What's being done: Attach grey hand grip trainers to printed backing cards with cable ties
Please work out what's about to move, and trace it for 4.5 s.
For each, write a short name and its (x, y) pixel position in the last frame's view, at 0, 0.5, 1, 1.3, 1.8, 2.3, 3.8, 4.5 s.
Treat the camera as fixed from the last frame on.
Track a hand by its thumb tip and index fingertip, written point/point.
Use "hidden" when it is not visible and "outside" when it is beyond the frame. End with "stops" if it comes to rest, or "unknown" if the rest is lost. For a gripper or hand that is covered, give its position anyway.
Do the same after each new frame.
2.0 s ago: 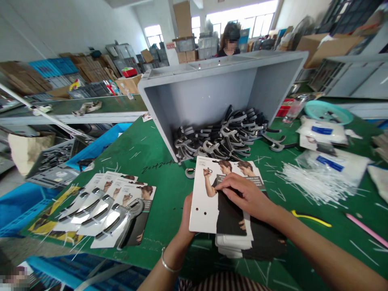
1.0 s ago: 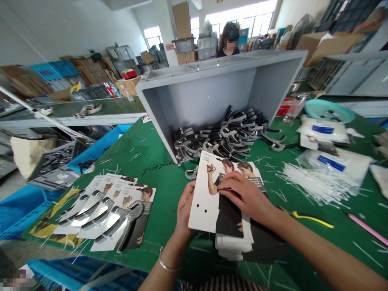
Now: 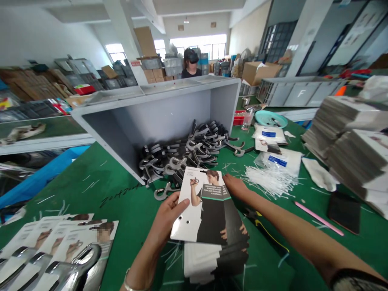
printed backing card: (202, 206) (196, 205) (200, 232) (200, 229) (202, 228) (193, 226) (194, 228) (196, 228)
white cable tie: hidden (249, 172) (194, 187) (193, 186) (193, 186) (187, 196) (172, 204) (170, 204)
left hand: (190, 200)/(190, 193) (173, 216)/(176, 210) (170, 198)/(175, 199) (166, 204)/(171, 205) (176, 208)/(181, 204) (160, 204)/(170, 201) (169, 233)/(169, 227) (169, 218)/(172, 210)
right hand: (221, 185)/(221, 180) (247, 170)/(249, 176) (188, 191)/(186, 193) (187, 189)/(185, 192) (187, 191)/(186, 193) (181, 198)/(178, 198) (176, 202)/(174, 206) (172, 200)/(173, 204)

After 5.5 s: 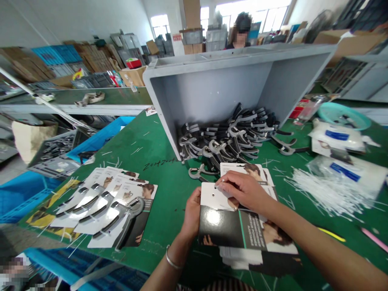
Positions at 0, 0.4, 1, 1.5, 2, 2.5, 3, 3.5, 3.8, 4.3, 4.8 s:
printed backing card: (242, 217) (241, 214) (241, 216) (252, 221) (249, 220) (267, 220) (294, 233) stops
grey hand grip trainer: hidden hidden hidden hidden hidden (245, 149) (286, 155) (257, 171) (270, 185) (266, 218) (264, 220)
white cable tie: (217, 185) (218, 183) hidden hidden hidden (268, 249) (280, 256) stops
white cable tie: hidden hidden hidden hidden hidden (269, 226) (272, 228) (272, 228) (272, 228) (267, 216) (262, 206)
left hand: (215, 200)/(210, 191) (200, 187)/(204, 179) (218, 196)/(219, 195) (234, 216)/(241, 212) (213, 185)/(210, 182) (233, 231)/(225, 245) (231, 182)/(231, 180) (250, 178)/(241, 185) (260, 180)/(253, 185) (255, 186)/(259, 185) (264, 202)/(269, 203)
right hand: (220, 185)/(218, 187) (221, 183)/(219, 186) (222, 182)/(221, 186) (223, 184)/(218, 183) (277, 165)/(270, 162) (253, 154)/(250, 152) (305, 154)/(300, 158) (295, 178)/(276, 188) (305, 195)/(294, 199) (288, 234)/(278, 222) (263, 213)/(264, 216)

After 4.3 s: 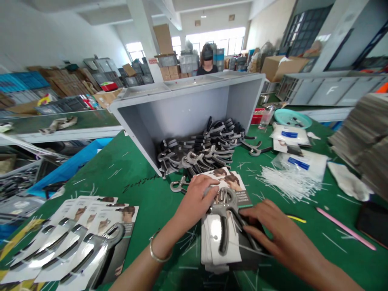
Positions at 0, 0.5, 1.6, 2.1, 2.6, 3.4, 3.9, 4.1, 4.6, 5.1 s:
grey hand grip trainer: (230, 215) (228, 217) (230, 217) (231, 218) (232, 218) (232, 218) (230, 215) (227, 212) (226, 218) (223, 219)
white cable tie: (245, 248) (245, 248) (245, 248) (245, 248) (245, 248) (245, 248) (245, 248) (252, 250) (233, 245) (237, 247)
white cable tie: (230, 213) (226, 205) (230, 208) (230, 206) (231, 205) (226, 204) hidden hidden hidden hidden
left hand: (219, 189)/(223, 187) (228, 201)/(231, 201) (231, 203)/(232, 205) (231, 204)/(234, 205) (232, 202)/(232, 204) (225, 201)/(227, 204) (232, 219)/(233, 225) (244, 241)/(246, 244) (199, 227)/(201, 225) (208, 236)/(207, 240)
right hand: (247, 224)/(240, 216) (228, 211)/(229, 214) (232, 209)/(231, 216) (232, 209)/(231, 216) (233, 210)/(233, 214) (235, 206)/(229, 203) (235, 202)/(226, 199) (234, 201)/(224, 200) (247, 254)/(237, 247) (235, 252)/(228, 253)

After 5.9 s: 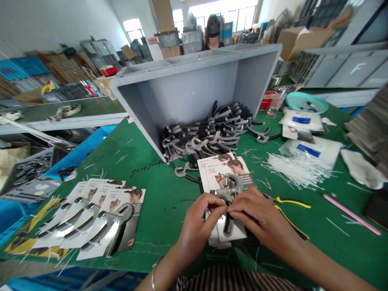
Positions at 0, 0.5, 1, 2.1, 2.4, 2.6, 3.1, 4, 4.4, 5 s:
white cable tie: (227, 210) (231, 219) (223, 214) (223, 212) (227, 213) (229, 215) (230, 214) (232, 217) stops
left hand: (223, 208)/(224, 207) (221, 210)/(221, 206) (217, 212)/(218, 213) (219, 210)/(221, 211) (223, 215)/(225, 216) (225, 216)/(227, 217) (226, 216)/(228, 218) (229, 221)/(233, 222) (228, 219)/(231, 221) (229, 222)/(232, 224)
right hand: (234, 212)/(228, 212) (246, 229)/(238, 229) (231, 220)/(225, 220) (231, 213)/(231, 217) (234, 214)/(234, 218) (233, 217)/(234, 220) (235, 216)/(236, 220) (236, 218)/(237, 220) (236, 220)/(237, 223) (236, 221)/(237, 222)

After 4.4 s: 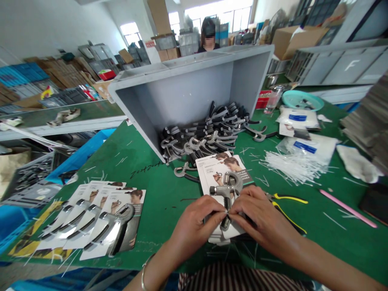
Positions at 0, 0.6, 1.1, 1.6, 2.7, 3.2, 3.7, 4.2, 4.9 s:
printed backing card: (233, 197) (233, 197) (233, 197) (231, 195) (231, 195) (229, 195) (233, 190) (226, 191) (222, 193)
grey hand grip trainer: (230, 193) (230, 193) (230, 193) (229, 191) (225, 187) (224, 188) (228, 186) (219, 184) (216, 183)
yellow and black cutting pliers: (284, 205) (284, 205) (284, 205) (284, 205) (284, 205) (284, 205) (282, 205) (291, 212) (247, 197)
left hand: (224, 214)/(227, 216) (226, 217)/(229, 219) (224, 215)/(221, 221) (222, 215)/(220, 223) (216, 212)/(217, 203) (221, 207)/(221, 198) (214, 194)/(204, 175) (206, 189)/(205, 176) (206, 190)/(203, 177)
right hand: (232, 215)/(233, 218) (232, 216)/(233, 217) (227, 215)/(228, 214) (226, 214)/(228, 217) (232, 206)/(227, 209) (245, 206)/(239, 207) (280, 212)/(278, 192) (292, 225)/(274, 214) (242, 194)/(237, 210)

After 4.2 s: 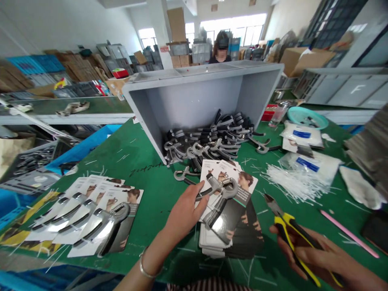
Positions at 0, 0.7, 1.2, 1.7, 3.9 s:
printed backing card: (226, 202) (221, 203) (218, 201) (212, 175) (116, 226)
grey hand grip trainer: (219, 194) (216, 192) (214, 192) (205, 172) (119, 225)
yellow and black cutting pliers: (291, 232) (249, 212) (237, 210) (223, 238) (262, 201)
left hand: (206, 197)/(205, 184) (205, 198)/(203, 184) (203, 194)/(197, 197) (196, 185)/(201, 184) (149, 225)/(152, 213)
right hand: (291, 246)/(273, 231) (242, 208)/(236, 223) (249, 220)/(248, 216) (233, 244)/(211, 251) (252, 204)/(248, 198)

